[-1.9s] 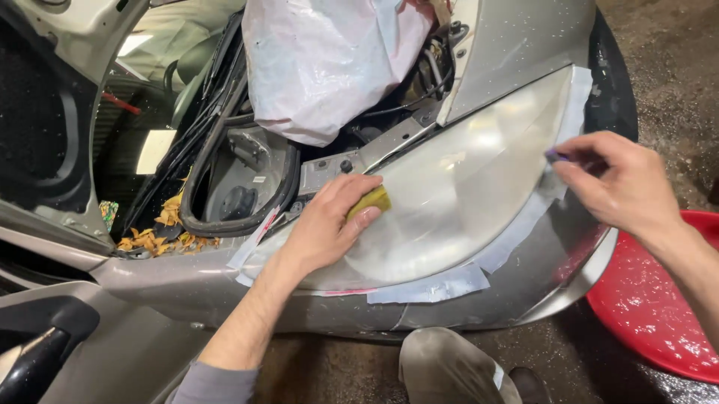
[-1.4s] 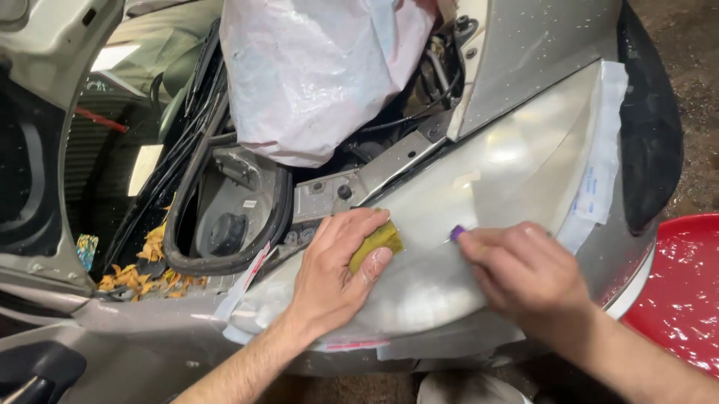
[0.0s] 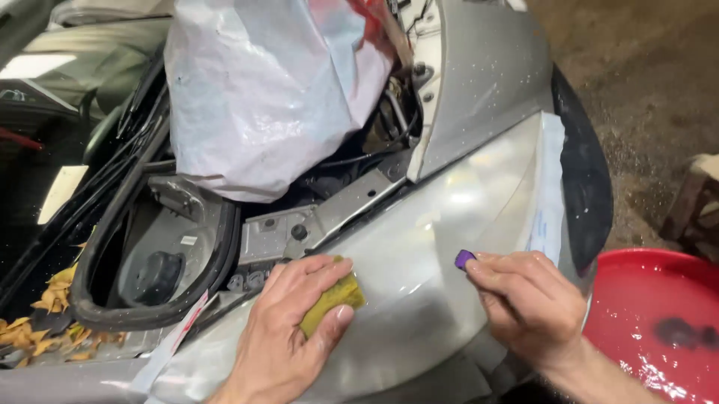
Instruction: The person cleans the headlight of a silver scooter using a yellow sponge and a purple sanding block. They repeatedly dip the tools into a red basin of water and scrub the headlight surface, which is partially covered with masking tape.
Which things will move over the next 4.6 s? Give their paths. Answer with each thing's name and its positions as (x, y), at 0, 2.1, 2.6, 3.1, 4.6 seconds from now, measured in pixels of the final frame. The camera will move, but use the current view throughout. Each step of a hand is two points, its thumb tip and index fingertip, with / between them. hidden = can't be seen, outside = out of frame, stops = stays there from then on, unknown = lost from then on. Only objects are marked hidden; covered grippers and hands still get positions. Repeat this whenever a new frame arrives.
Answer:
yellow sponge: (333, 301) hidden (272, 314) (313, 304) (360, 255)
purple sanding block with sandpaper: (465, 260) (545, 137) (548, 188) (511, 303) (521, 240)
right hand: (475, 269)/(472, 272) (544, 125)/(542, 129) (550, 180)/(558, 194) (514, 315)/(512, 313) (519, 252)/(525, 246)

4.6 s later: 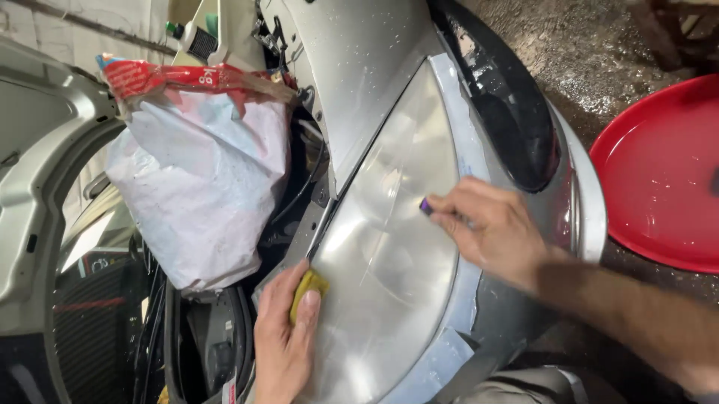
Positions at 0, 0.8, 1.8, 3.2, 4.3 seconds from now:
purple sanding block with sandpaper: (427, 206) (446, 299) hidden hidden (446, 90)
left hand: (311, 296)/(305, 265) (442, 318)/(444, 334) (484, 223)/(474, 214) (431, 62)/(443, 67) (436, 86)/(447, 89)
right hand: (430, 219)/(433, 210) (552, 280)/(534, 269) (607, 277)/(584, 266) (622, 259)/(604, 247) (609, 266)/(595, 257)

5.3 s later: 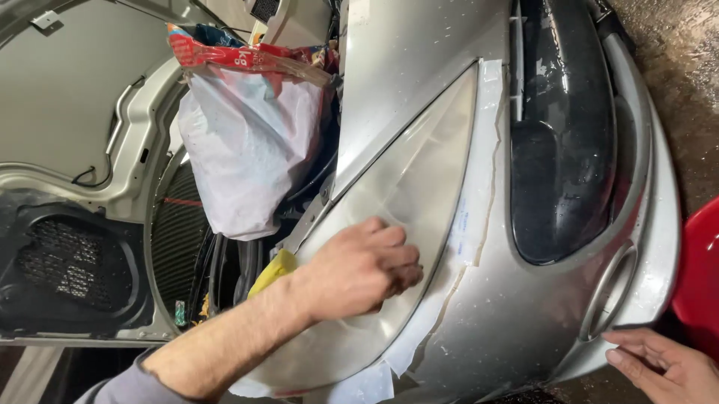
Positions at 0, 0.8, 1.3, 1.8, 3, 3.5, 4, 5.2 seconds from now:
purple sanding block with sandpaper: hidden (423, 171) (346, 226) (336, 203) (309, 295) (349, 209) (372, 285) (632, 399)
left hand: (415, 274)/(408, 274) (412, 170)/(418, 181) (346, 225)/(345, 219) (330, 202)/(335, 203) unknown
right hand: (612, 353)/(606, 337) (627, 340)/(625, 318) unknown

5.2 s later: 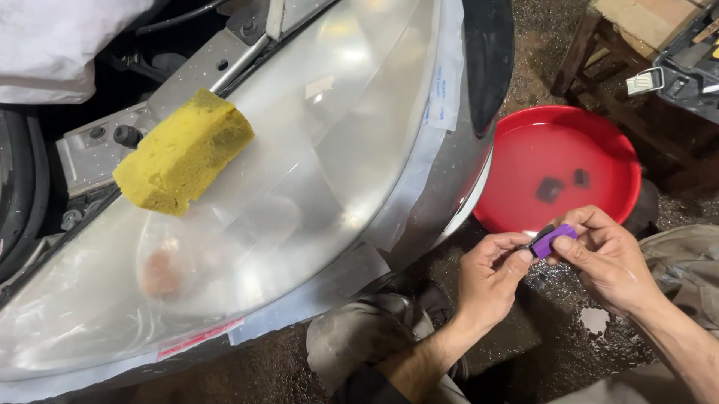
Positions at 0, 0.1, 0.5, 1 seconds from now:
left hand: (530, 254)/(528, 240) (529, 255)/(527, 238) (528, 264)/(536, 246) (544, 267)/(539, 249)

